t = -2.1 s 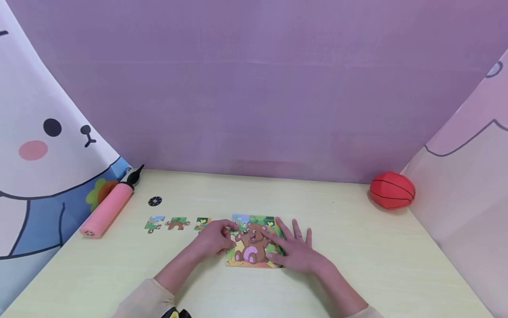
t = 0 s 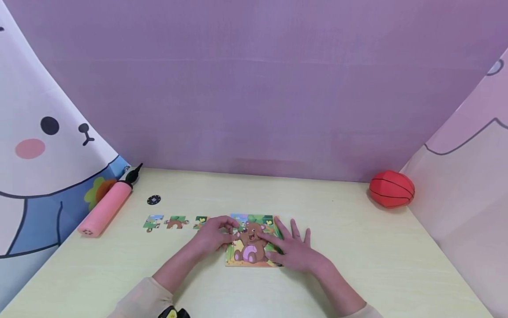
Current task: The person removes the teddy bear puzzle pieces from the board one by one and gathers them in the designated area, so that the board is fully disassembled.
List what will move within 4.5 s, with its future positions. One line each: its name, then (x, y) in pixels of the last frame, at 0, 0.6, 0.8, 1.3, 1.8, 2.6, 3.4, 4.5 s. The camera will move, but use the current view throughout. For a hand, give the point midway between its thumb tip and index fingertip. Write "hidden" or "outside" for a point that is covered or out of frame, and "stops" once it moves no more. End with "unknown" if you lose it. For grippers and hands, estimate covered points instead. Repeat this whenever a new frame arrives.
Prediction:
puzzle piece with bear's nose and paw: (240, 237) (241, 236) (241, 236) (240, 236) (240, 235) (238, 232) (235, 232) (196, 231)
left hand: (236, 234) (236, 236) (237, 235) (236, 235) (236, 240) (234, 228) (231, 227) (193, 227)

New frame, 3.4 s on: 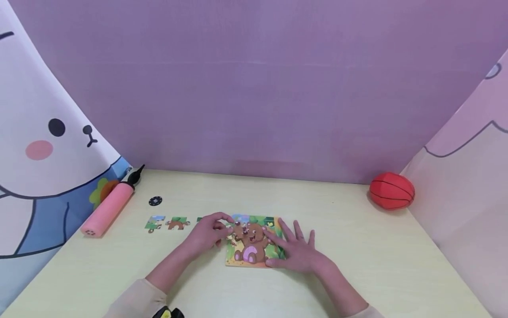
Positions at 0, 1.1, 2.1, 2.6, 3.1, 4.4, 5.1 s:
puzzle piece with bear's nose and paw: (236, 232) (197, 232) (162, 240) (151, 243) (146, 245) hidden (145, 246)
left hand: (232, 228) (194, 227) (155, 235) (144, 237) (139, 237) (171, 232) (210, 232)

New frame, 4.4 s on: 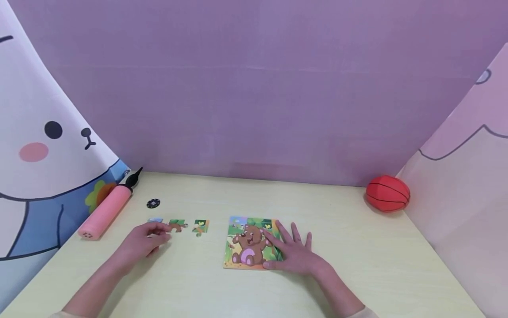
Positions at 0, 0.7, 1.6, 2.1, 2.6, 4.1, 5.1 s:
left hand: (169, 234) (208, 234) (242, 239) (249, 241) (249, 242) (248, 236) (249, 235)

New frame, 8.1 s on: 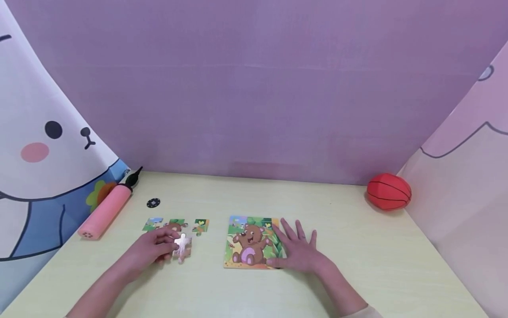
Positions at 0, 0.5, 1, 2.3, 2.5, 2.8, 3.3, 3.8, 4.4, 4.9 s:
brown puzzle piece with bear's chest: (183, 246) (171, 249) stops
left hand: (176, 243) (166, 244) (165, 244) (214, 239) (224, 243) (235, 245) (249, 246) (260, 241) stops

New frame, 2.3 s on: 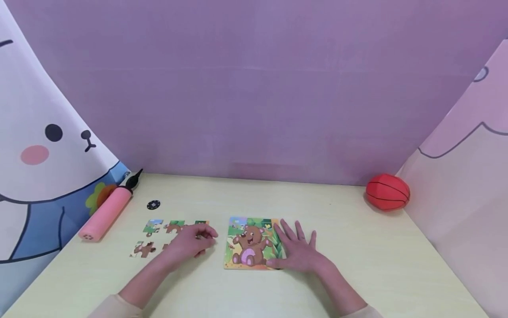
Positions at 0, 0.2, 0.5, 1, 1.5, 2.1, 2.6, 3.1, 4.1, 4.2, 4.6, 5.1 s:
green puzzle piece with paw and leaves: (271, 243) (271, 243) (271, 243) (271, 243) (271, 243) (271, 243) (271, 242) (270, 241) (258, 240) (254, 241) (248, 243) (230, 246)
left hand: (214, 240) (224, 243) (235, 246) (249, 247) (260, 241) (265, 239) (262, 239) (261, 239) (250, 236) (246, 237) (238, 240) (221, 242)

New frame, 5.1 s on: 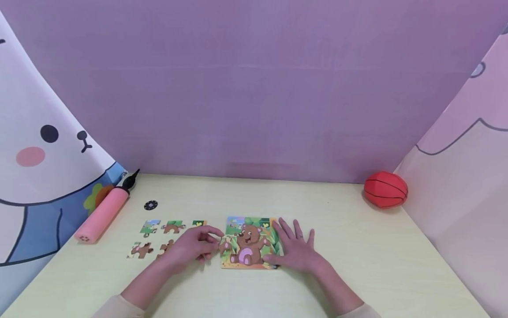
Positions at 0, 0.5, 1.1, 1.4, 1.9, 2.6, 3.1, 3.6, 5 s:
green puzzle piece with paw and leaves: (228, 246) (212, 248) (197, 249) (193, 248) stops
left hand: (219, 242) (204, 243) (190, 245) (187, 243) (183, 241) (207, 241) (227, 247) (235, 251) (234, 252)

